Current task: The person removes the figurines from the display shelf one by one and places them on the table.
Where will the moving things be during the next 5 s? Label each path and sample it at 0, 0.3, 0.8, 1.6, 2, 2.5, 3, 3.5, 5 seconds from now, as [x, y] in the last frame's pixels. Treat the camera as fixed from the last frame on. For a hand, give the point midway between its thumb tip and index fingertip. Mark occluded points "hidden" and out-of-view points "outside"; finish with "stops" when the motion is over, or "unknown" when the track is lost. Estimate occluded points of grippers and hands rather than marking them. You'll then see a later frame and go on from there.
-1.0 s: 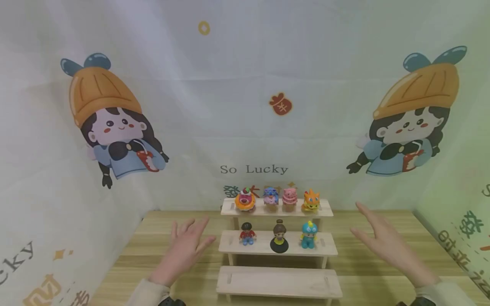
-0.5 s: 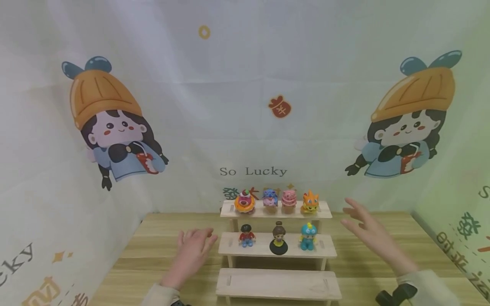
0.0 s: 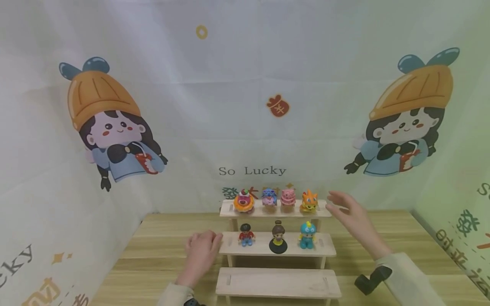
orange spiky-headed figurine: [309, 201] [309, 201] [309, 201] [310, 202] [316, 201] [321, 204] [324, 216] [327, 240] outside
right hand: [317, 194] [309, 192] [298, 190] [296, 192] [301, 193] [306, 196] [308, 210] [309, 232] [309, 305]

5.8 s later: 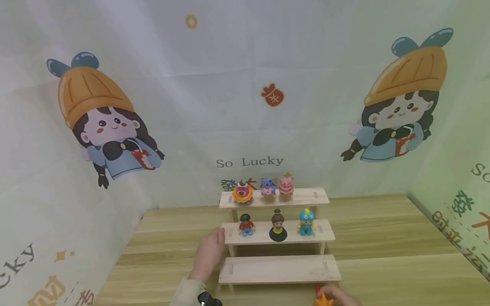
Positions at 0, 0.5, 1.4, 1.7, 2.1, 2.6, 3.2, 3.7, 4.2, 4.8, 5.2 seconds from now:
right hand: [308, 291] [307, 291] [310, 268] [311, 246] [309, 217] [299, 197] [286, 181] [277, 181] [275, 181] [276, 181] [280, 183]

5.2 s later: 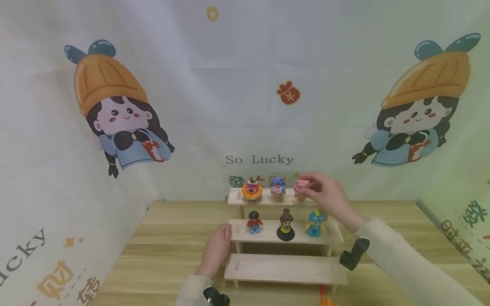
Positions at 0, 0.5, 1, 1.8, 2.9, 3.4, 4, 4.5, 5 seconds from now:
pink pig cupcake figurine: [302, 189] [306, 195] [306, 213] [307, 260] [304, 302] stops
right hand: [290, 182] [294, 188] [294, 204] [292, 248] [290, 290] [289, 293] [289, 290] [293, 279] [300, 258]

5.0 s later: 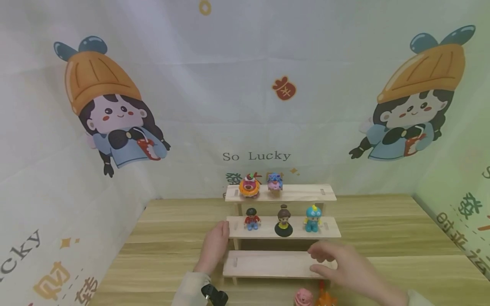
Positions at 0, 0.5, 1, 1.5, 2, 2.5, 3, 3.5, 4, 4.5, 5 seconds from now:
blue and purple cupcake figurine: [275, 183] [275, 183] [275, 183] [275, 183] [275, 183] [275, 184] [282, 176] [280, 192] [286, 213] [282, 252] [282, 284]
right hand: [298, 253] [291, 223] [283, 195] [272, 176] [266, 172] [266, 175] [271, 170] [270, 185] [274, 204] [270, 238] [269, 269]

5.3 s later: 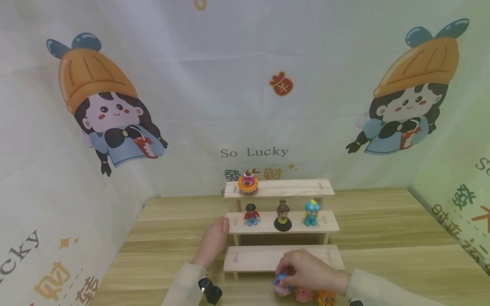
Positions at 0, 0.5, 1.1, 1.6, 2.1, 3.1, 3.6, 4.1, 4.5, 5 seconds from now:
right hand: [270, 272] [269, 273] [269, 272] [268, 259] [264, 220] [255, 177] [246, 169] [241, 170] stops

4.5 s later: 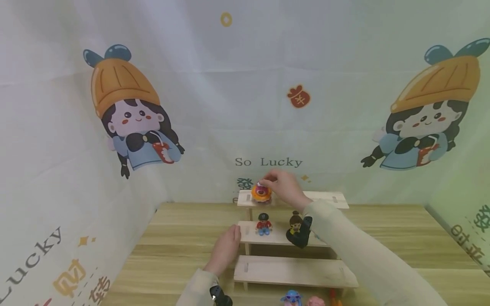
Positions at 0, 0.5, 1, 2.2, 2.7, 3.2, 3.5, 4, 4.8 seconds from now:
magenta bear figurine with orange ring: [262, 192] [263, 192] [267, 192] [267, 214] [263, 242] [264, 278] [263, 292] [262, 302] [263, 301]
right hand: [254, 180] [255, 180] [258, 181] [258, 199] [254, 225] [255, 257] [254, 270] [253, 283] [254, 285]

